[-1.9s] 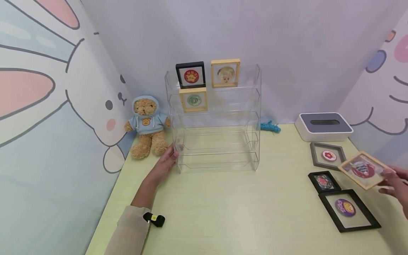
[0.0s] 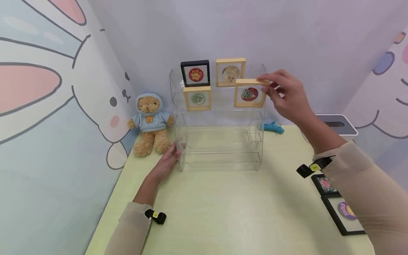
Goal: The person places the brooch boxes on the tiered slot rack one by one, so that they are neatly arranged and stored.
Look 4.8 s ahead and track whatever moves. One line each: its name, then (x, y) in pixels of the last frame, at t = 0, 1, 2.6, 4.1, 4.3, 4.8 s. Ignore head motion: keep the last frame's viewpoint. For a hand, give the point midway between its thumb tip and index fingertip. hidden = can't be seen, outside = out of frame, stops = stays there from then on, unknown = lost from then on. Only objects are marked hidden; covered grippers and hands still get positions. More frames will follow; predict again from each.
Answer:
yellow brooch box with red and green badge: (251, 94) (230, 98) stops
small pink brooch box with purple badge: (366, 170) (366, 170) (366, 170) (368, 169) (370, 169) (367, 159)
right hand: (263, 82) (238, 89) (354, 145) (377, 176) (380, 173) (373, 160)

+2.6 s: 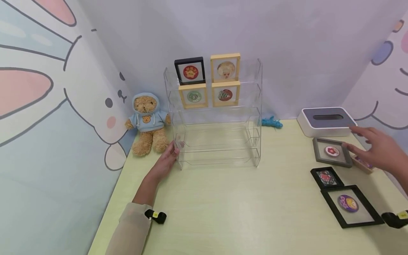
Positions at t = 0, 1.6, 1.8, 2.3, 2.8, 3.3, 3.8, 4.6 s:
small pink brooch box with purple badge: (363, 164) (368, 163) (369, 162) (366, 153) (339, 142) (320, 136) (279, 125) (226, 118)
right hand: (353, 138) (377, 168) (380, 165) (372, 153) (344, 146) (323, 138) (284, 128) (227, 121)

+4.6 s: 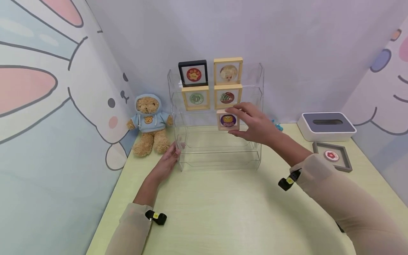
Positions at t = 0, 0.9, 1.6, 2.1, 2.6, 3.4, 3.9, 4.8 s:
small pink brooch box with purple badge: (228, 120) (199, 115) (194, 118) (196, 121) stops
right hand: (229, 123) (199, 117) (195, 119) (199, 122) (202, 119) (264, 124) (301, 147) (335, 178)

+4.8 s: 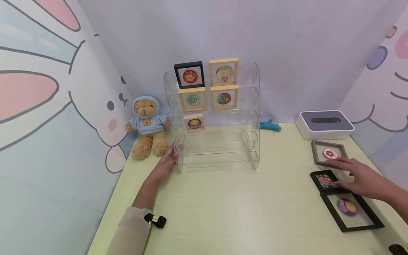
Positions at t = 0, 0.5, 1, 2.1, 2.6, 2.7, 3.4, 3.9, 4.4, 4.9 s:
small black brooch box with floral badge: (326, 181) (323, 179) (317, 177) (312, 173) (312, 172) (311, 171) (297, 147) (276, 126) (245, 114) (225, 119)
right hand: (333, 176) (335, 176) (324, 178) (321, 170) (323, 166) (323, 164) (310, 144) (291, 124) (255, 111) (233, 115)

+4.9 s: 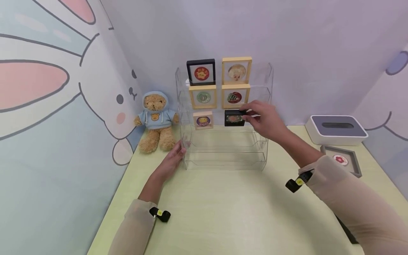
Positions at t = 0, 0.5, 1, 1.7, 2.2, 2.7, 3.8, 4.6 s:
gray brooch box with red flower badge: (340, 161) (340, 161) (340, 161) (340, 161) (343, 160) (342, 160) (332, 158) (325, 161)
right hand: (243, 114) (240, 117) (280, 115) (339, 149) (359, 159) (358, 161) (344, 164) (342, 156)

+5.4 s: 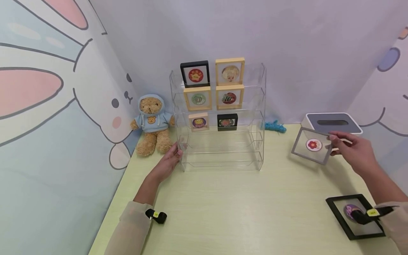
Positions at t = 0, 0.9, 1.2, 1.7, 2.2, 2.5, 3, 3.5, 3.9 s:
gray brooch box with red flower badge: (313, 146) (298, 122) (282, 120) (242, 124) (213, 130) (206, 136) (202, 140) stops
right hand: (332, 137) (322, 113) (305, 111) (259, 115) (225, 124) (215, 130) (210, 133) (213, 135) (242, 138)

